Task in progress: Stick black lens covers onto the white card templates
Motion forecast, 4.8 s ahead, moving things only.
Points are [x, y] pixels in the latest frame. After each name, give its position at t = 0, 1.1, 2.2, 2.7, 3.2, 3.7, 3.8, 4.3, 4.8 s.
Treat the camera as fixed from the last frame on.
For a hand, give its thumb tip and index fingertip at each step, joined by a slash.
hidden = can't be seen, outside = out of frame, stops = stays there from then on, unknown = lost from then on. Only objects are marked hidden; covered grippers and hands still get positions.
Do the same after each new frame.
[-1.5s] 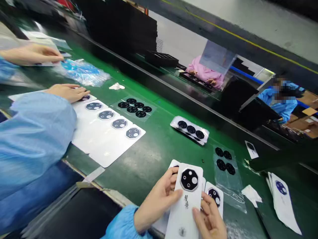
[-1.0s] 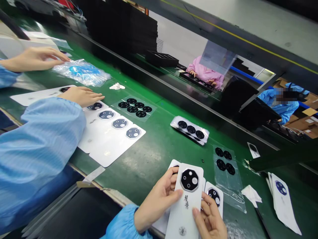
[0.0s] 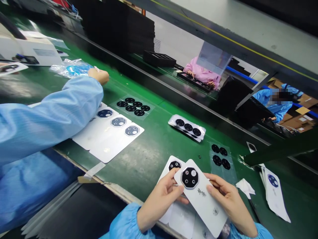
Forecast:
white phone-back card: [201, 196] [202, 195] [205, 204] [206, 203] [211, 210] [211, 212] [211, 212] [209, 206] [214, 203]
tiny black scrap: [200, 157] [200, 157] [200, 154] hidden hidden hidden hidden hidden [211, 203]
left hand: [190, 185]/[190, 173] [192, 185]/[193, 173] [194, 193]/[191, 177] [195, 192]/[193, 180] [203, 197]/[199, 186] [202, 197]/[198, 189] [202, 197]/[197, 189] [201, 196]/[196, 191] [204, 197]/[199, 194]
right hand: [207, 184]/[200, 176] [209, 184]/[202, 176] [202, 156]/[197, 156] [223, 162]/[220, 163] [221, 197]/[216, 189] [222, 201]/[217, 191] [222, 201]/[217, 190] [226, 201]/[224, 192] [213, 208]/[211, 202]

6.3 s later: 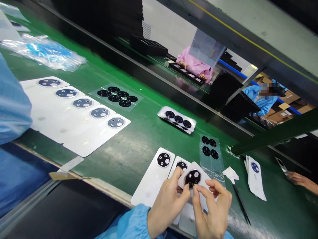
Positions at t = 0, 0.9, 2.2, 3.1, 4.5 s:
white phone-back card: [199, 191] [194, 183] [188, 174] [188, 177] [194, 185]
tiny black scrap: [192, 186] [183, 180] [222, 185] [216, 177] hidden
left hand: [190, 183]/[188, 183] [182, 179]/[180, 178] [178, 166]/[177, 165] [179, 169]/[178, 167] [181, 171]/[176, 170]
right hand: [196, 189]/[192, 187] [190, 184]/[187, 183] [222, 180]/[221, 188] [217, 177]/[223, 176] [230, 184]/[231, 188]

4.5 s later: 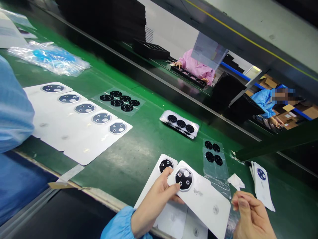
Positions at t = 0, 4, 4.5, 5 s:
white phone-back card: [200, 197] [185, 206] stops
left hand: [185, 182]/[180, 180] [192, 192]/[186, 165] [192, 189]/[186, 164] [192, 193]/[189, 165]

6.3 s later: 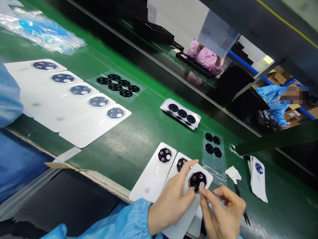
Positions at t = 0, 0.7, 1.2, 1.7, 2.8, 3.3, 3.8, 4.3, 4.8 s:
white phone-back card: [188, 202] [177, 196] [176, 193] [173, 197] [178, 198] [181, 201] [183, 204] [183, 203] [182, 201]
round black lens cover: [209, 149] hidden hidden [208, 148] [213, 149] [218, 168] [198, 184] [201, 182] [195, 181]
left hand: [191, 189]/[199, 163] [184, 179]/[184, 155] [184, 175]/[177, 154] [183, 177]/[176, 154] [182, 179]/[178, 156] [180, 183]/[182, 161] [184, 187]/[185, 164] [184, 186]/[185, 164] [183, 184]/[184, 163]
right hand: [201, 192]/[197, 188] [207, 150]/[204, 153] [206, 149]/[203, 140] [207, 145]/[208, 143] [212, 152]/[215, 147] [218, 175]/[221, 163] [200, 192]/[201, 180] [202, 190]/[203, 177] [197, 189]/[198, 177]

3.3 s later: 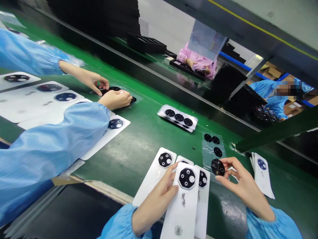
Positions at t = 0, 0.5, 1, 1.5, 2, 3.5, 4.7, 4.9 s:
round black lens cover: [218, 167] [198, 185] [201, 182] [195, 182] [191, 181] [191, 180] [190, 184] [190, 184]
left hand: [181, 185]/[182, 163] [185, 189]/[185, 166] [184, 187]/[185, 166] [183, 185]/[184, 165] [184, 187]/[186, 165] [183, 186]/[185, 165] [187, 177]/[186, 170] [187, 176]/[187, 170]
right hand: [218, 174]/[220, 162] [201, 193]/[201, 180] [203, 190]/[202, 177] [198, 189]/[198, 178] [195, 189]/[193, 177] [193, 189]/[194, 177] [191, 192]/[194, 182] [189, 195]/[194, 179]

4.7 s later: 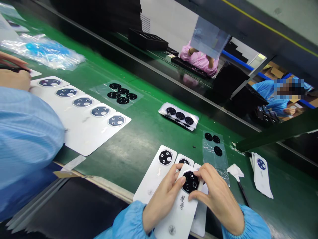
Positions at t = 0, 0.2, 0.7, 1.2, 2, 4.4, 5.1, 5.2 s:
white phone-back card: [181, 204] [181, 204] [181, 202] [181, 202] [180, 203] [226, 127] stops
round black lens cover: [190, 182] [190, 182] [189, 181] [193, 183] [194, 186] [225, 121] stops
left hand: [188, 175]/[187, 168] [187, 174]/[187, 168] [188, 173]/[187, 168] [192, 177]/[191, 168] [197, 188]/[192, 170] [194, 228]/[203, 226] [195, 200]/[208, 181] [196, 199]/[209, 182]
right hand: [191, 190]/[194, 180] [189, 192]/[194, 177] [198, 181]/[200, 169] [204, 179]/[200, 176] [204, 181]/[200, 180] [216, 147]/[216, 145] [217, 150]/[217, 145] [217, 151]/[217, 145]

